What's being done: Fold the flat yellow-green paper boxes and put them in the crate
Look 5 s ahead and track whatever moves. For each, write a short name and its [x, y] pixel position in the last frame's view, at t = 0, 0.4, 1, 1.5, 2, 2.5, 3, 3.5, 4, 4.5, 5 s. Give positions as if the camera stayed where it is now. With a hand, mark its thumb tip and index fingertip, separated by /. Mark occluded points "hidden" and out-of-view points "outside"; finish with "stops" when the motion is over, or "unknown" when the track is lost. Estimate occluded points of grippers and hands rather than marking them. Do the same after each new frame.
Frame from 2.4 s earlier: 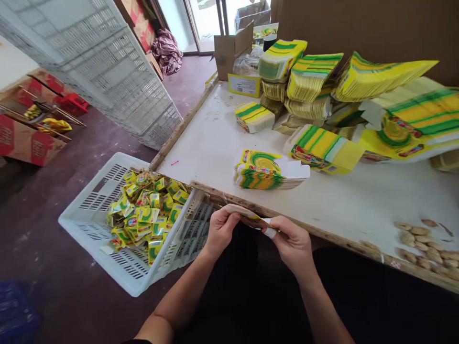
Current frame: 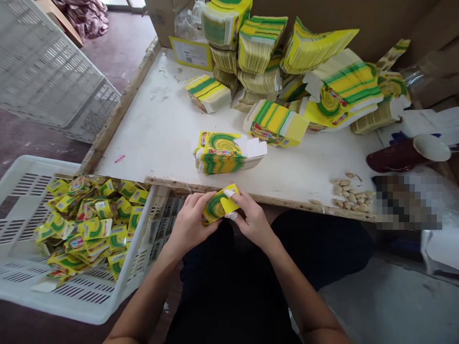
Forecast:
yellow-green paper box: [222, 143] [222, 143] [222, 143] [222, 143] [222, 143] [222, 143] [222, 143] [222, 143] [224, 142] [201, 167] [171, 211]
left hand: [216, 214]/[217, 194] [215, 221]/[221, 197] [215, 221]/[223, 198] [215, 222]/[223, 199] [213, 207]/[203, 201] [217, 203]/[206, 195] [216, 203]/[208, 195] [210, 203]/[202, 195] [117, 210]/[97, 203] [199, 216]/[196, 192] [154, 237]/[182, 202]
right hand: [227, 211]/[223, 193] [230, 218]/[223, 214] [232, 217]/[224, 212] [231, 220]/[223, 212] [234, 210]/[230, 195] [230, 212]/[223, 205] [235, 213]/[230, 192] [222, 216]/[229, 185] [235, 156]/[230, 141] [223, 181]/[214, 158] [179, 243]/[183, 217]

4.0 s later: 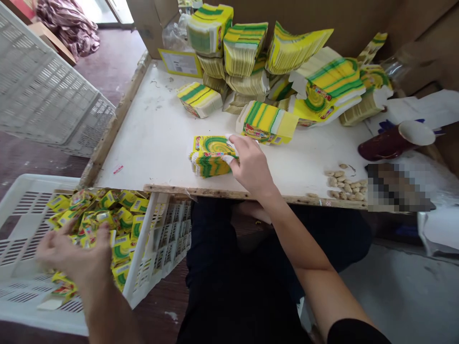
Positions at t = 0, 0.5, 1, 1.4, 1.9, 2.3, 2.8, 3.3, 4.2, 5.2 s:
yellow-green paper box: [217, 145] [196, 171] [171, 215] [196, 216] [217, 215] [221, 222] [213, 221] [218, 213] [84, 216] hidden
yellow-green paper box: hidden [215, 146] [215, 146] [215, 146] [215, 146] [215, 146] [215, 146] [215, 146] [214, 146] [184, 212]
left hand: [118, 220]/[98, 215] [198, 219]/[194, 195] [153, 239]/[180, 206] [190, 215]/[197, 209] [227, 225]/[216, 200] [223, 228]/[223, 210] [218, 222]/[217, 201] [217, 223]/[214, 204] [131, 220]/[79, 215] [161, 238]/[179, 196]
right hand: [229, 157]/[223, 144] [219, 182]/[208, 161] [181, 247]/[183, 221] [218, 216]/[226, 222] [225, 216]/[229, 188] [221, 217]/[206, 199] [217, 224]/[211, 200] [227, 219]/[219, 213] [229, 156]/[224, 142] [196, 226]/[199, 211]

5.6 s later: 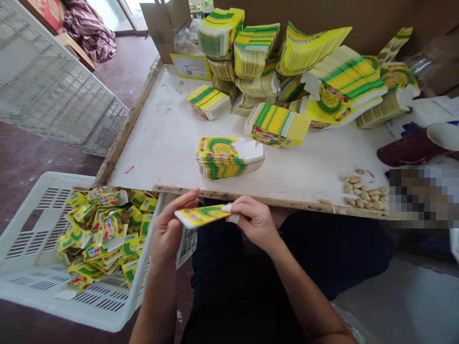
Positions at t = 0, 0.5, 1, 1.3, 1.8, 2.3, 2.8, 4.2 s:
yellow-green paper box: [204, 216] [228, 222] [231, 225] [227, 213] [221, 220] [194, 210] [99, 217] [99, 217]
yellow-green paper box: [220, 148] [220, 148] [220, 148] [220, 148] [220, 148] [220, 148] [216, 148] [219, 222]
left hand: [176, 221]/[188, 197] [232, 233]/[225, 204] [229, 236]/[231, 210] [220, 225]/[219, 206] [223, 228]/[218, 209] [193, 220]/[180, 203] [190, 212]/[178, 198] [224, 240]/[217, 209]
right hand: [227, 213]/[221, 217] [232, 214]/[231, 189] [229, 230]/[222, 197] [237, 216]/[238, 187] [234, 227]/[227, 221] [216, 218]/[219, 181] [233, 161]/[229, 144] [225, 230]/[213, 229]

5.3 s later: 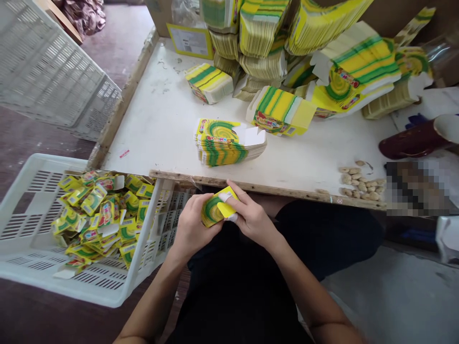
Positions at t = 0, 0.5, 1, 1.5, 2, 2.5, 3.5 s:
yellow-green paper box: [219, 206] [220, 202] [79, 180] stops
yellow-green paper box: [221, 131] [221, 131] [219, 130] [187, 185] [191, 198] [200, 198] [227, 217]
left hand: [219, 214]/[214, 198] [222, 210]/[218, 191] [133, 201]/[80, 189] [175, 210]/[182, 176] [178, 220]/[197, 185] [193, 199]/[198, 194] [227, 226]/[225, 199]
right hand: [228, 212]/[219, 195] [226, 209]/[218, 193] [232, 144]/[229, 123] [211, 194]/[204, 174] [200, 218]/[205, 203] [211, 206]/[220, 205] [224, 207]/[215, 188]

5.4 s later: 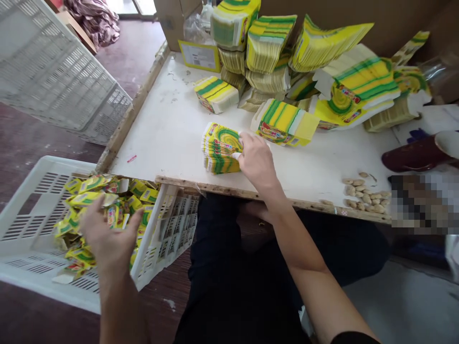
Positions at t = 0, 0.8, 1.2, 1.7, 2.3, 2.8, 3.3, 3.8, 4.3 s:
yellow-green paper box: [226, 140] [236, 153] [223, 135] [193, 198] [229, 196] [229, 196] [222, 213] [243, 213] [246, 218]
right hand: [239, 150]/[235, 136] [246, 162]/[236, 153] [242, 161]/[238, 139] [204, 231]/[203, 205] [229, 207]/[227, 205] [230, 207]/[234, 206] [243, 211]/[237, 214] [251, 208]/[263, 177] [245, 208]/[232, 191]

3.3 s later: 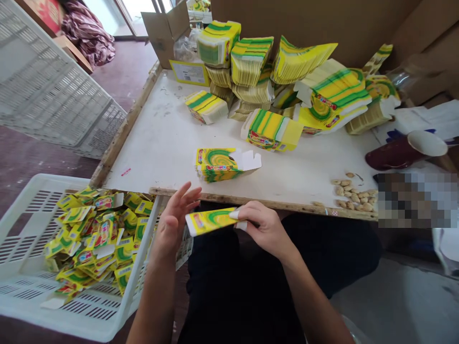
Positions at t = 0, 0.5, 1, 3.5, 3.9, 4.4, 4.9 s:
yellow-green paper box: [212, 221] [233, 220] [236, 225] hidden hidden hidden hidden
peanut in shell: hidden hidden hidden hidden [345, 182] [246, 225] [240, 220]
left hand: [177, 220]/[195, 186] [235, 233]/[225, 207] [238, 234]/[237, 203] [172, 213]/[162, 198] [198, 221]/[193, 204] [250, 217]/[245, 219] [242, 218]/[233, 216]
right hand: [235, 217]/[229, 221] [242, 215]/[254, 183] [236, 215]/[225, 198] [354, 188]/[340, 180] [355, 185]/[344, 178] [249, 226]/[249, 228] [238, 223]/[239, 216]

